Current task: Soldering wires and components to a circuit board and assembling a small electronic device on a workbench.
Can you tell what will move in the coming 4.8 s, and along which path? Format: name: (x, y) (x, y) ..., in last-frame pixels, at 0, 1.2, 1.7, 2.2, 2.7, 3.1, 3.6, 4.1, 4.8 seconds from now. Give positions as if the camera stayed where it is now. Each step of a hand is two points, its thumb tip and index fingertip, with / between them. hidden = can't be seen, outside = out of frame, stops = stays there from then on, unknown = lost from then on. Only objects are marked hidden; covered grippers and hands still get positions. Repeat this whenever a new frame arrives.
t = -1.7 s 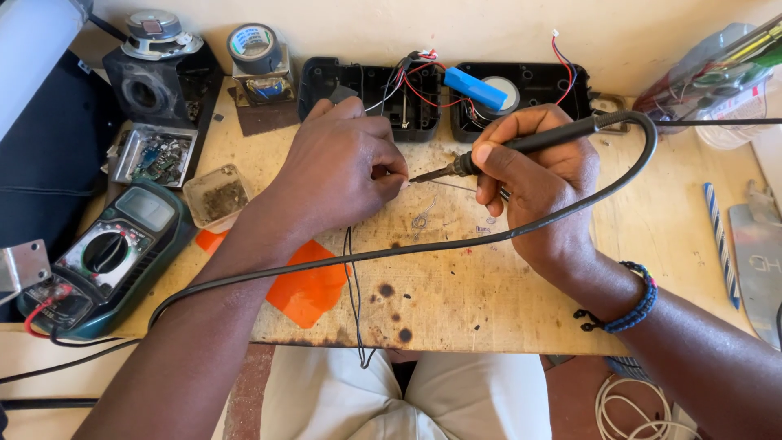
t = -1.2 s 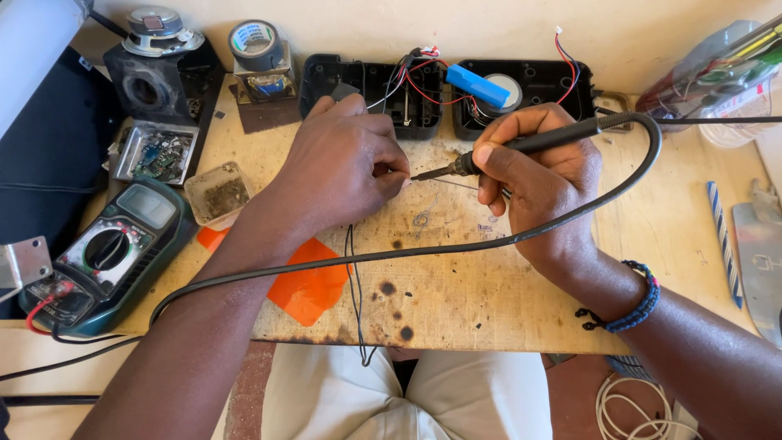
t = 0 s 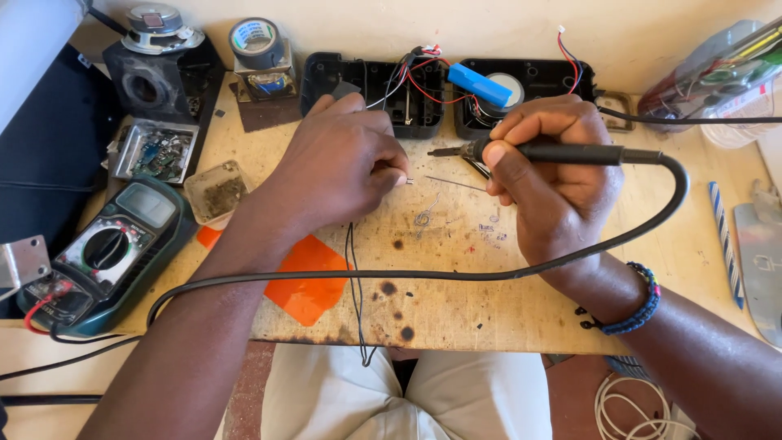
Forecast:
black soldering iron: (544, 153) (86, 56) (113, 141) stops
tiny metal electronic component: (407, 181) hidden hidden (440, 68) (450, 62) (451, 66) (453, 66) (425, 51) hidden
left hand: (402, 172)/(402, 180) (491, 90)/(501, 87) (430, 62)/(428, 65) (429, 78)/(437, 54) (447, 60)/(452, 39) (454, 69)/(455, 52) (445, 70)/(448, 64) (420, 57)/(425, 48) (424, 63)/(429, 49)
right hand: (494, 143)/(518, 146) (32, 80)/(38, 77) outside (451, 78)/(451, 58) (454, 71)/(459, 59) (454, 65)/(461, 54) (460, 69)/(464, 70) (480, 136)/(475, 157) (446, 187)/(448, 177)

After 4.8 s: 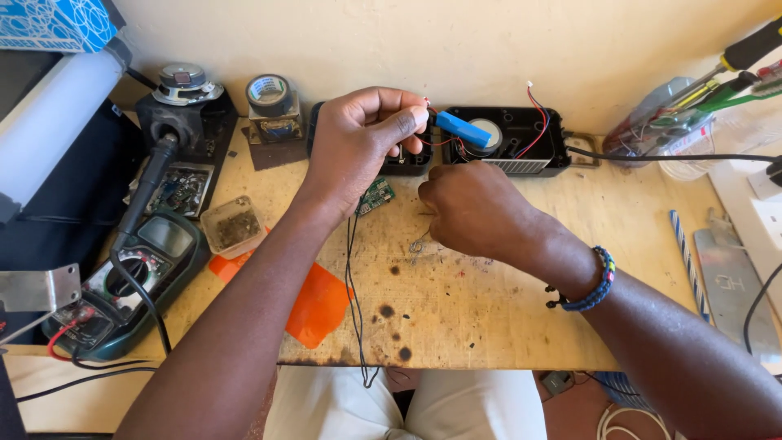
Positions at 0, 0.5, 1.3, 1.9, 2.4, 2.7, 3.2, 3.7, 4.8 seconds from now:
thin metal needle: (450, 215) (450, 215) (450, 215) (453, 201) (469, 144) (482, 93) (447, 143) hidden hidden
left hand: (422, 115)/(426, 104) (419, 109)/(423, 108) (429, 174)/(427, 176) (415, 218)/(403, 219) (441, 152)/(449, 164) (466, 219)/(456, 227) (438, 127)/(439, 126) (439, 141)/(448, 116) (441, 121)/(447, 115)
right hand: (442, 218)/(444, 209) (440, 217)/(434, 213) (456, 191)/(447, 194) (469, 183)/(464, 192) (503, 115)/(483, 134) (474, 110)/(473, 117) (453, 121)/(445, 110) (448, 122)/(446, 115) (453, 118)/(454, 104)

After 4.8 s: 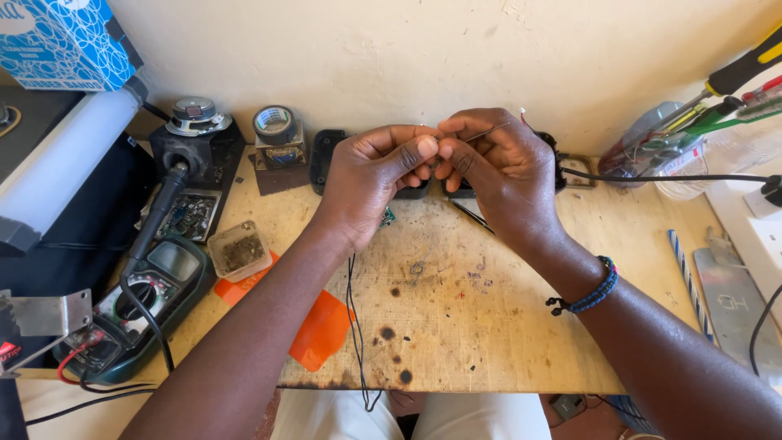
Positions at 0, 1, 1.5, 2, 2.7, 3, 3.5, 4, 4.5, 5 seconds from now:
thin metal needle: hidden (479, 125) (489, 121) (497, 121) (501, 123) (500, 120) (499, 121) (499, 123) (492, 129) (500, 111)
tiny metal electronic component: (437, 141) (446, 141) (445, 146) (445, 146) (445, 145) (446, 145) (446, 145) (446, 147) (454, 162) (443, 138)
left hand: (431, 147)/(438, 141) (438, 149)/(451, 144) (438, 152)/(451, 151) (437, 153)/(450, 149) (437, 154)/(451, 148) (439, 151)/(449, 153) (439, 151)/(449, 154) (438, 152)/(448, 154) (447, 162)/(455, 167) (432, 144)/(441, 141)
right hand: (442, 145)/(443, 132) (476, 125)/(487, 111) (469, 129)/(486, 119) (464, 131)/(482, 124) (468, 131)/(486, 125) (470, 130)/(487, 124) (470, 131)/(486, 125) (467, 134)/(486, 126) (473, 143)/(488, 133) (476, 127)/(489, 118)

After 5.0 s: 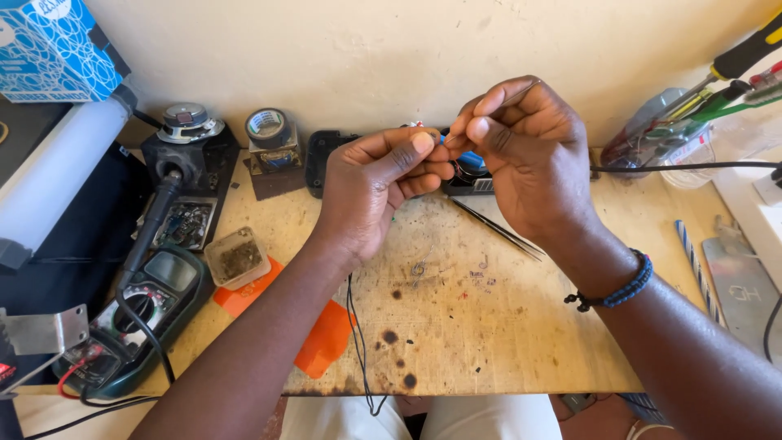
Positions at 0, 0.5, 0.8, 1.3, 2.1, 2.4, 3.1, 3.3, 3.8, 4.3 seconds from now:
metal tweezers: (496, 227) (496, 227) (496, 227) (496, 227) (496, 227) (496, 227) (478, 219) (479, 228) (537, 83) (526, 109)
thin metal needle: (495, 108) (473, 118) (475, 119) (506, 87) (469, 114) (467, 111) (433, 228) stops
left hand: (427, 143)/(436, 140) (427, 141)/(441, 133) (428, 142)/(444, 132) (432, 146)/(443, 132) (434, 149)/(442, 154) (428, 147)/(437, 142) (417, 142)/(430, 143) (417, 141)/(425, 136) (433, 156)/(444, 153) (433, 160)/(444, 156)
right hand: (471, 124)/(484, 115) (473, 118)/(485, 109) (473, 118)/(488, 108) (490, 111)/(483, 103) (455, 146)/(446, 131) (451, 145)/(445, 125) (523, 224)/(525, 234) (507, 223)/(511, 226) (490, 114)/(504, 97) (477, 140)/(500, 123)

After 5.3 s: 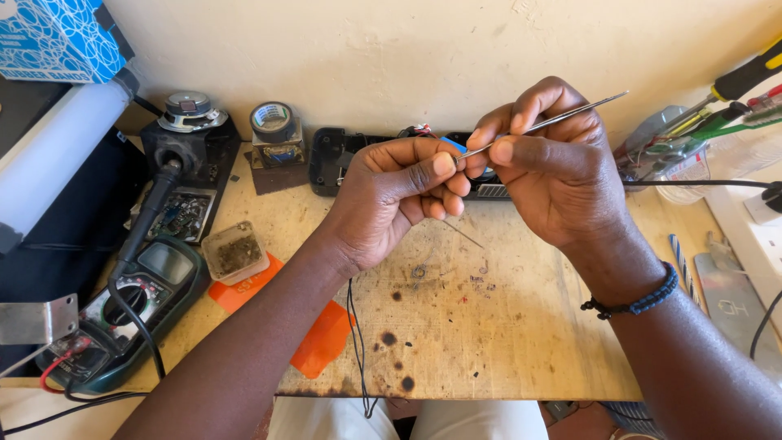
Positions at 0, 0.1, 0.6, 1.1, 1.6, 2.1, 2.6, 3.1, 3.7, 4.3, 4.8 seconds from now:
metal tweezers: (542, 125) (544, 125) (559, 125) (551, 122) (550, 124) (547, 124) (544, 125) (545, 126) (543, 125) (544, 120) (552, 119)

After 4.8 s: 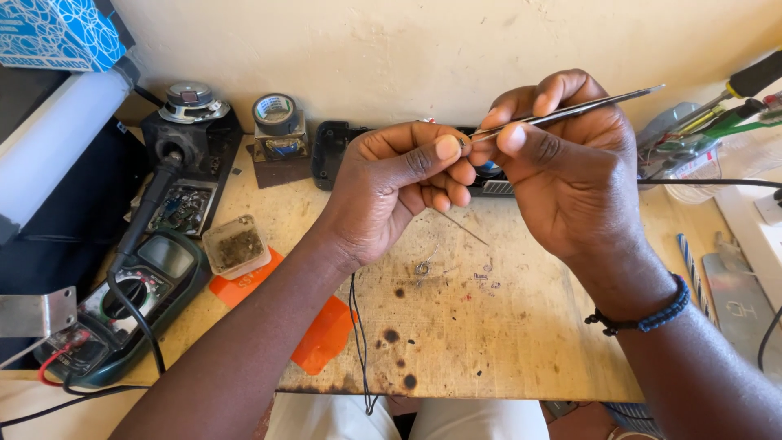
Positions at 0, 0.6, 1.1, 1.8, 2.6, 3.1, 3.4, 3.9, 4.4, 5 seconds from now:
black soldering iron: (153, 198) (153, 198) (153, 198) (153, 198) (288, 120) (447, 30) (579, 71) (563, 99) (568, 134) (563, 134)
metal tweezers: (565, 112) (570, 120) (567, 128) (554, 111) (448, 246) stops
tiny metal electronic component: (466, 142) (465, 146) (464, 144) (444, 120) (423, 116) (409, 113) (409, 113) (409, 114) (413, 116) (415, 120)
left hand: (453, 147)/(467, 154) (453, 147)/(469, 156) (451, 148)/(467, 154) (437, 133)/(449, 128) (415, 113)/(425, 120) (407, 117)/(414, 123) (401, 116)/(409, 109) (400, 114)/(408, 107) (402, 119)/(411, 111) (407, 122)/(414, 113)
right hand: (504, 138)/(541, 117) (503, 140)/(543, 124) (501, 148)/(543, 130) (503, 162)/(519, 134) (165, 225)/(110, 214) outside/(441, 27) (685, 47)/(628, 56) (565, 97)/(556, 88) (531, 119)/(553, 117) (529, 110)/(547, 119)

